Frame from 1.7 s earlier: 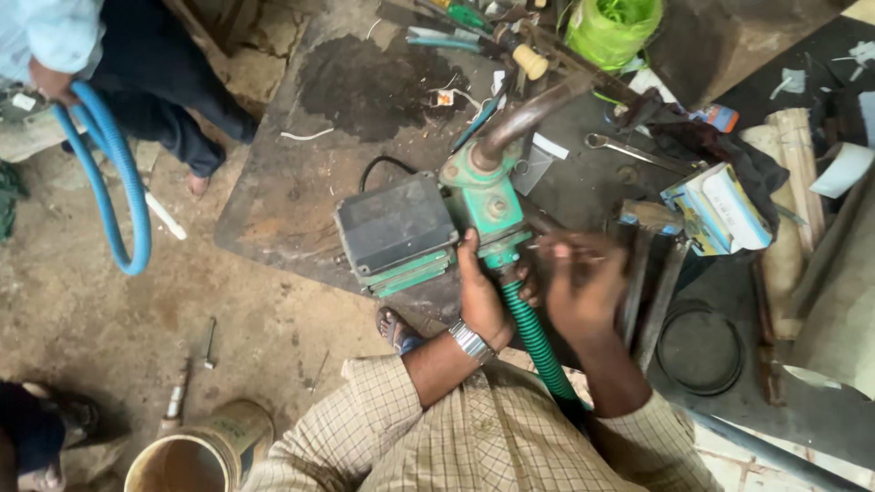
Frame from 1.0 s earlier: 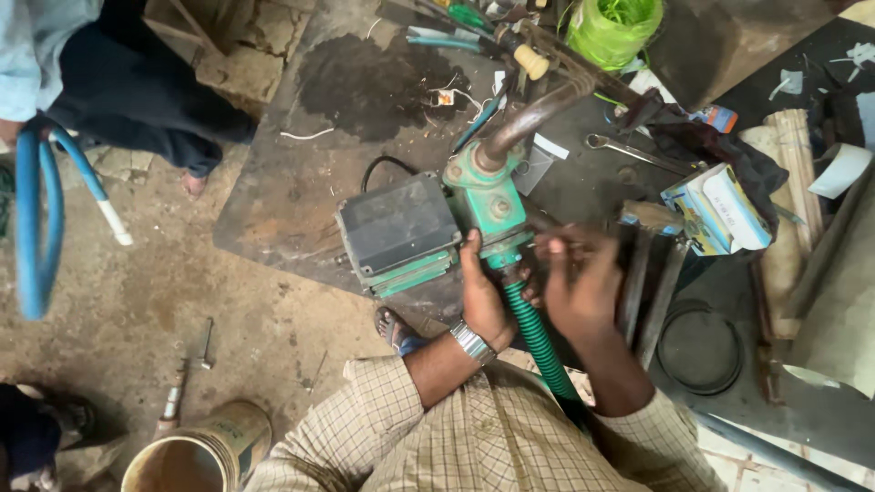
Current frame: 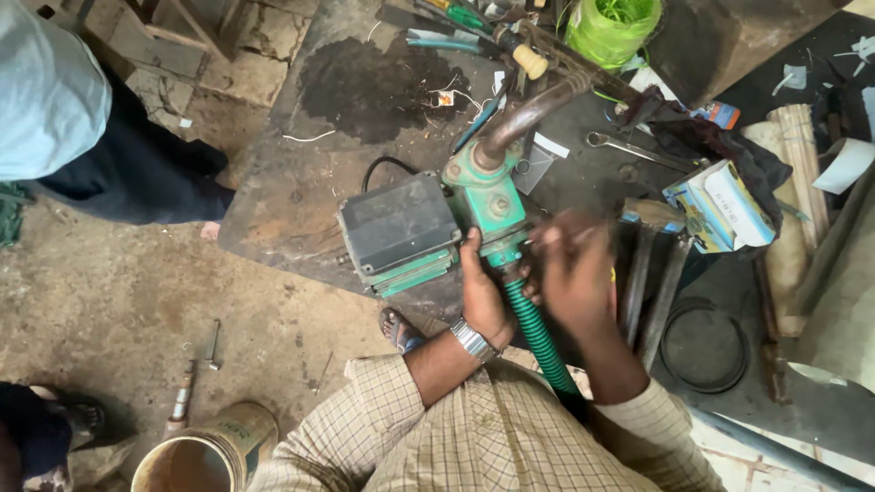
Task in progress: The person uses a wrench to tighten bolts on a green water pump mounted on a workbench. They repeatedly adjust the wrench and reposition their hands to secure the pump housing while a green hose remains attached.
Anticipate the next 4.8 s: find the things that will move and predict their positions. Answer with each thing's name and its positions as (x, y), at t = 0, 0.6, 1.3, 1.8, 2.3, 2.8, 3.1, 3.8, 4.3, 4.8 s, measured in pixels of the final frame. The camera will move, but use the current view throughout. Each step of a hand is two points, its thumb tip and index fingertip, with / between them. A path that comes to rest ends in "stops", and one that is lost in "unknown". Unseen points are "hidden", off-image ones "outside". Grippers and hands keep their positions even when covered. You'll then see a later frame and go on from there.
small steel wrench: (563, 239) (557, 254) (562, 250) (565, 247) (575, 237) (569, 243) (562, 241) (554, 246) (546, 245) (580, 242)
left hand: (470, 231)/(529, 242) (473, 231)/(526, 240) (471, 232)/(526, 244) (478, 232)/(533, 245) (482, 233)/(529, 249) (475, 231)/(521, 245) (474, 232)/(528, 246) (468, 235)/(510, 238) (470, 233)/(520, 243) (471, 231)/(522, 242)
right hand: (553, 232)/(560, 226) (545, 248)/(555, 238) (552, 244)/(567, 232) (566, 222)/(551, 237) (566, 235)/(584, 223) (558, 240)/(577, 227) (559, 226)/(553, 222) (533, 250)/(538, 241) (552, 238)/(560, 229) (576, 237)/(592, 225)

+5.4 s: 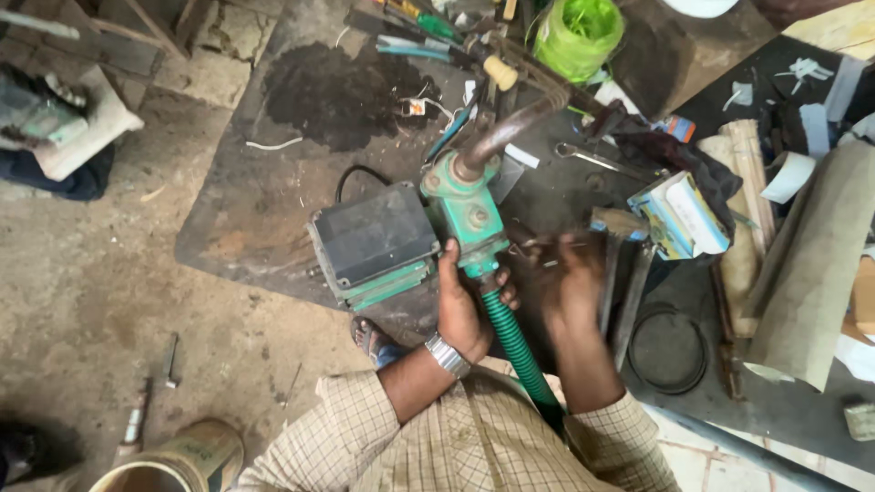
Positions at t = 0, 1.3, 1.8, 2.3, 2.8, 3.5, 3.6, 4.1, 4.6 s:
small steel wrench: (550, 250) (535, 258) (537, 257) (555, 253) (529, 241) (529, 261) (532, 239) (552, 256) hidden
right hand: (562, 234)/(563, 228) (528, 256)/(538, 246) (536, 242)/(546, 234) (560, 247)/(572, 237) (536, 236)/(539, 229) (523, 253)/(536, 236) (534, 244)/(539, 232) (553, 253)/(567, 243) (532, 236)/(528, 233)

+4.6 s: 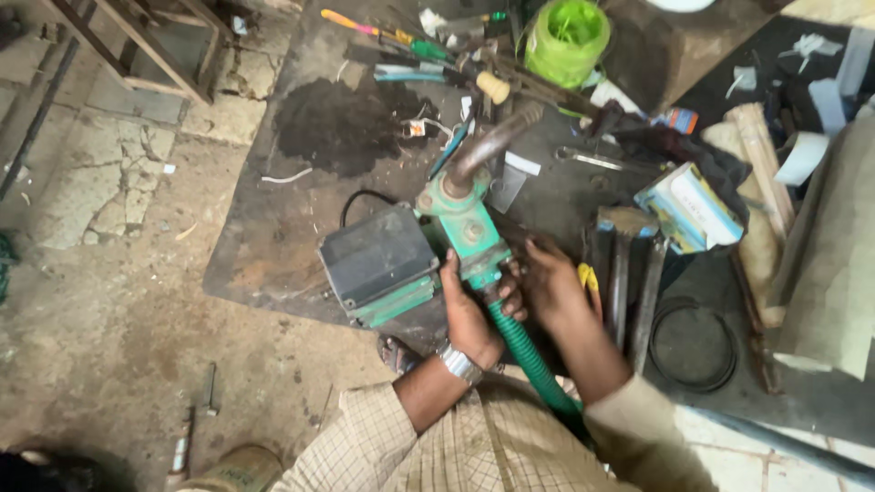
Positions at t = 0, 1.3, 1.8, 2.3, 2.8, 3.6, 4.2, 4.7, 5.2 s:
green water pump with attached hose: (421, 246) (422, 239) (438, 234) (443, 227) (443, 227) (447, 221) (421, 205) (422, 210) (426, 168)
small steel wrench: hidden (539, 255) (585, 281) (527, 324) (333, 243) (418, 246) hidden hidden (454, 310)
left hand: (447, 250)/(505, 263) (447, 248)/(502, 259) (459, 253)/(508, 251) (519, 340)/(523, 309) (366, 226)/(365, 229) (419, 245)/(429, 218) (408, 193)/(393, 192) (408, 192)/(414, 192) (475, 285)/(515, 217)
right hand: (538, 236)/(535, 233) (539, 249)/(552, 237) (601, 267)/(612, 251) (551, 314)/(544, 305) (479, 275)/(479, 273) (485, 278)/(458, 286) (446, 255)/(432, 254) (445, 257)/(436, 261) (432, 305)/(442, 296)

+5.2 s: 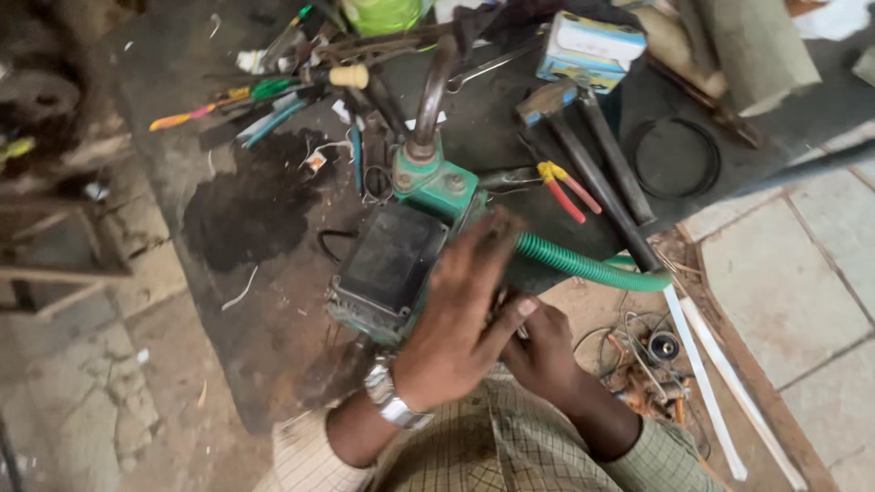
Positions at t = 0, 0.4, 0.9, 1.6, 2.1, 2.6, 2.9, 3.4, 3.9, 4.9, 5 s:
small steel wrench: (517, 317) (466, 265) (461, 265) (459, 261) (448, 280) (459, 265) (452, 273) (458, 263) (442, 382) (452, 290) (457, 297)
left hand: (528, 297)/(511, 219) (436, 265)/(394, 185) (430, 269)/(395, 190) (429, 265)/(396, 189) (428, 259)/(393, 188) (417, 253)/(391, 193) (411, 254)/(388, 197) (407, 254)/(388, 198) (401, 250)/(388, 193) stops
right hand: (489, 319)/(491, 307) (469, 276)/(470, 263) (463, 271)/(466, 257) (461, 275)/(465, 259) (445, 283)/(438, 289) (466, 273)/(466, 257) (453, 282)/(449, 271) (465, 286)/(465, 270) (437, 358)/(424, 367) (452, 299)/(444, 303) (455, 298)/(453, 296)

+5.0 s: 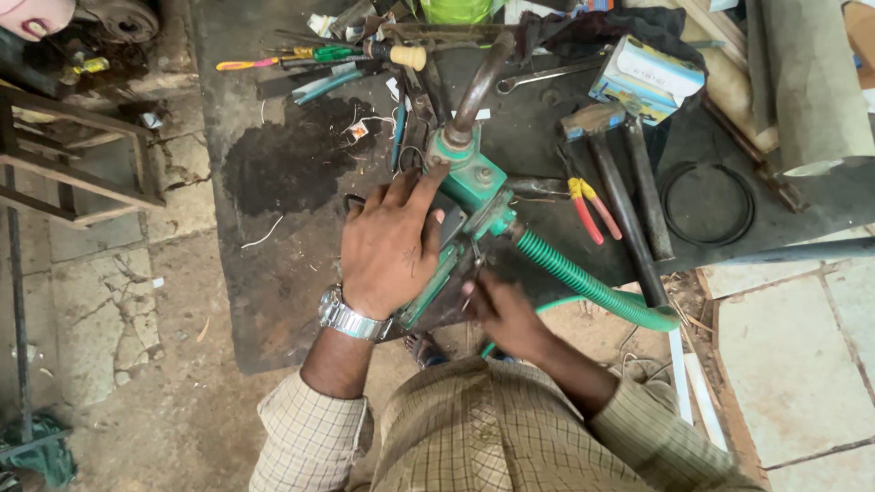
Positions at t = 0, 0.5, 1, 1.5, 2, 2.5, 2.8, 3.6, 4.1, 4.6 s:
small steel wrench: (472, 280) (471, 256) (479, 249) (479, 246) (473, 282) (477, 248) (468, 264) (480, 247) (476, 248) (461, 265)
right hand: (469, 281)/(468, 279) (470, 263)/(474, 250) (477, 258)/(482, 251) (477, 257)/(480, 241) (471, 277)/(467, 272) (474, 261)/(475, 253) (465, 272)/(457, 282) (479, 258)/(483, 251) (476, 253)/(482, 251) (465, 259)/(451, 273)

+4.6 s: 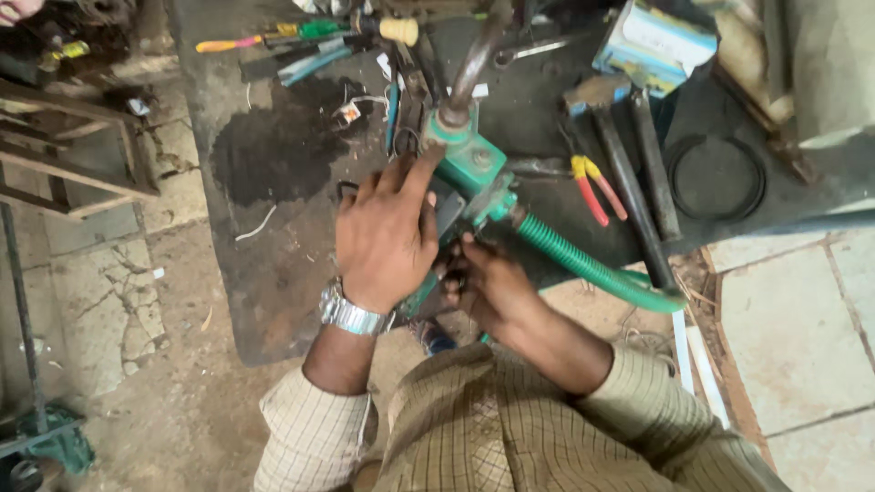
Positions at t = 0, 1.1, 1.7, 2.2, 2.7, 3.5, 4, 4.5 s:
small steel wrench: (462, 249) (471, 238) (482, 238) (474, 237) (472, 238) (477, 233) (473, 242) (481, 248)
left hand: (427, 202)/(436, 137) (426, 204)/(435, 136) (427, 200)/(437, 138) (429, 201)/(438, 137) (432, 199)/(441, 132) (469, 214)/(446, 135) (466, 224)/(444, 132) (470, 238)/(448, 134)
right hand: (466, 243)/(452, 257) (462, 239)/(453, 254) (486, 242)/(489, 236) (471, 240)/(472, 243) (463, 234)/(454, 258) (474, 239)/(472, 240) (468, 239)/(456, 256) (471, 250)/(466, 251)

